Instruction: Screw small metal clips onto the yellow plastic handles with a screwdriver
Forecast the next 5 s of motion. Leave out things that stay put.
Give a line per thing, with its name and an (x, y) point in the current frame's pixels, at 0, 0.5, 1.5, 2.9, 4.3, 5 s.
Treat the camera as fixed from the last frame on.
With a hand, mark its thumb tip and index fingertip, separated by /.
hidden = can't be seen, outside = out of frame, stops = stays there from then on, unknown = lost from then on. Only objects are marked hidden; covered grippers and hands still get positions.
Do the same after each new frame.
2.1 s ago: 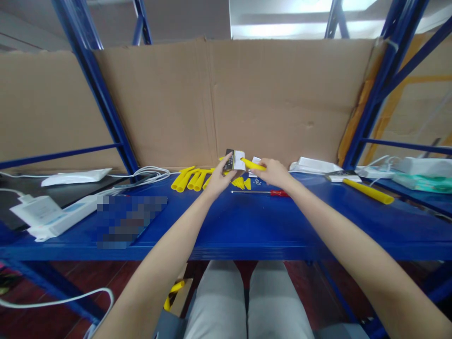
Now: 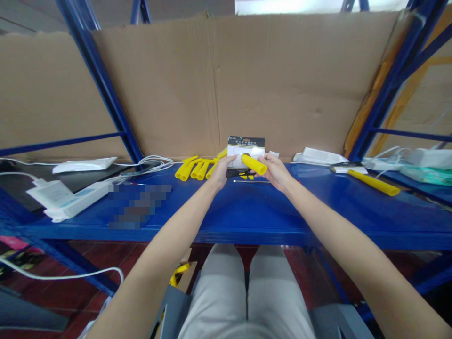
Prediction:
yellow plastic scraper handle: (247, 161) (218, 157) (223, 162) (232, 165) stops
black and white cardboard sleeve: (246, 155) (242, 162) (272, 142) (267, 148) (266, 151) (263, 157)
left hand: (237, 155)/(242, 153) (213, 138)/(228, 147) (229, 163)/(228, 155) (237, 167)/(238, 159) (235, 163)/(227, 153) (235, 163)/(227, 153)
right hand: (256, 155)/(258, 159) (253, 156)/(255, 162) (281, 139)/(282, 140) (272, 147)/(272, 151) (268, 157)/(272, 146) (261, 162)/(265, 159)

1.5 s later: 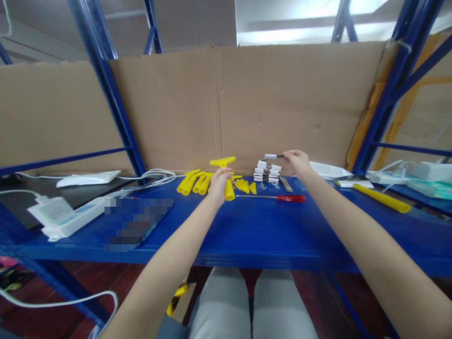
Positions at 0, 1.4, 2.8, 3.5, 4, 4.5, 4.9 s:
yellow plastic scraper handle: (226, 177) (235, 181) stops
black and white cardboard sleeve: (274, 156) (269, 161) (268, 164) (265, 170) (262, 170) stops
left hand: (232, 178)/(231, 170) (240, 182)/(241, 174) (238, 178)/(230, 168) stops
right hand: (283, 154)/(285, 155) (274, 161)/(275, 164) (270, 171)/(274, 159) (264, 176)/(267, 172) (264, 178)/(262, 173) (264, 173)/(264, 171) (261, 176)/(262, 175)

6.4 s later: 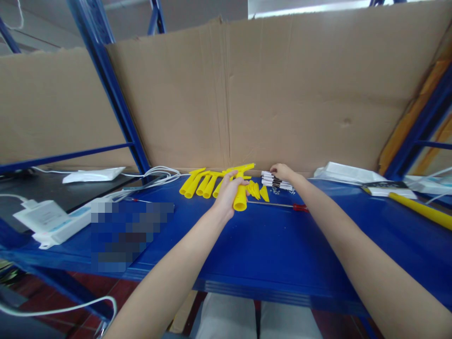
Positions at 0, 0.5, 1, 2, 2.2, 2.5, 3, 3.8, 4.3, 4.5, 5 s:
black and white cardboard sleeve: (268, 174) (269, 174) (269, 172) (268, 175) (268, 175) (268, 175) (269, 174) (271, 173) (271, 170) (272, 170) (281, 173)
left hand: (247, 183)/(238, 170) (245, 182)/(238, 170) (246, 182)/(237, 169) (246, 183)/(236, 169) (245, 184)/(236, 169) (244, 183)/(236, 169) (244, 183)/(237, 170) (245, 183)/(237, 170) (245, 183)/(237, 170) (245, 183)/(237, 170) (250, 186)/(246, 175)
right hand: (274, 173)/(269, 172) (274, 174)/(269, 174) (273, 171)/(269, 171) (271, 190)/(266, 172) (272, 190)/(265, 173) (269, 186)/(264, 172) (271, 184)/(266, 168) (273, 182)/(271, 171) (272, 184)/(271, 165) (273, 185)/(271, 162) (289, 178)/(290, 163)

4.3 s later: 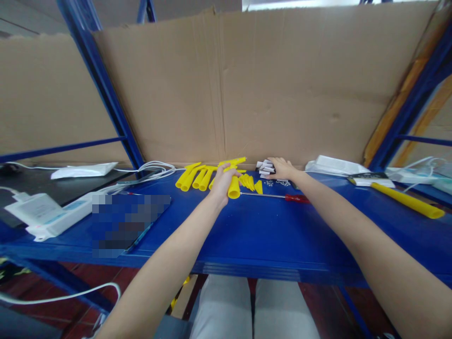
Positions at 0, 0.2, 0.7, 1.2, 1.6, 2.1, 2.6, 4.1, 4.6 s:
yellow plastic scraper handle: (234, 177) (233, 177) (238, 180) (248, 192) (247, 198) (240, 204) (229, 195) (220, 196) (219, 197)
left hand: (240, 175)/(232, 163) (240, 175)/(232, 163) (245, 177)/(240, 167) (260, 188)/(259, 183) (260, 195)/(256, 176) (256, 192)/(252, 176) (250, 187)/(251, 179) (234, 187)/(233, 186) (233, 187)/(234, 187)
right hand: (266, 177)/(265, 159) (267, 178)/(265, 156) (281, 170)/(282, 156) (274, 177)/(269, 174) (272, 173)/(271, 174) (270, 181)/(271, 180) (284, 198)/(284, 197) (283, 195)/(289, 195) (280, 194)/(286, 192)

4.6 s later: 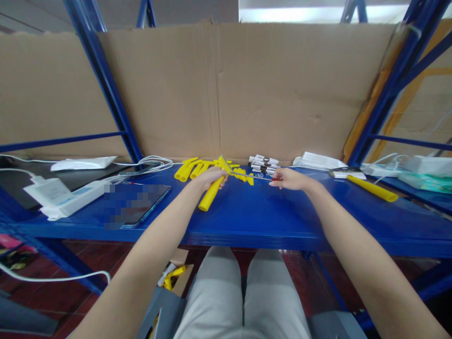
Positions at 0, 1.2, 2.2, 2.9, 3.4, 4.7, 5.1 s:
yellow plastic scraper handle: (214, 186) (214, 185) (211, 173) stops
red-handled screwdriver: (273, 180) (270, 174) (271, 168) (265, 176) stops
left hand: (227, 177)/(228, 177) (226, 177)/(226, 176) (222, 156)/(222, 151) stops
right hand: (268, 183)/(273, 182) (268, 177)/(269, 173) (267, 169)/(267, 168) (259, 180)/(265, 180) (261, 178)/(262, 183) (259, 179)/(264, 178) (258, 180)/(263, 177)

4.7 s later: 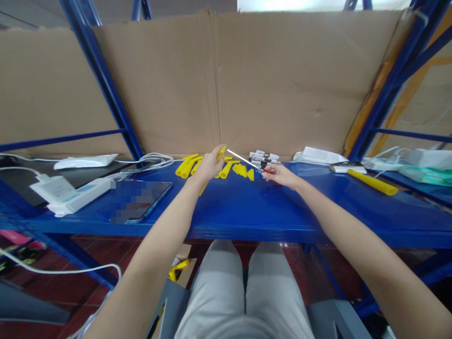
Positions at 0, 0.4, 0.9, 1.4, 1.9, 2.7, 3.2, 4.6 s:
left hand: (223, 156)/(224, 145) (223, 156)/(223, 148) (222, 156)/(222, 148) (222, 156)/(223, 146) (221, 154)/(222, 146) (220, 156)/(221, 146) (220, 161)/(222, 155) (220, 159)/(222, 156)

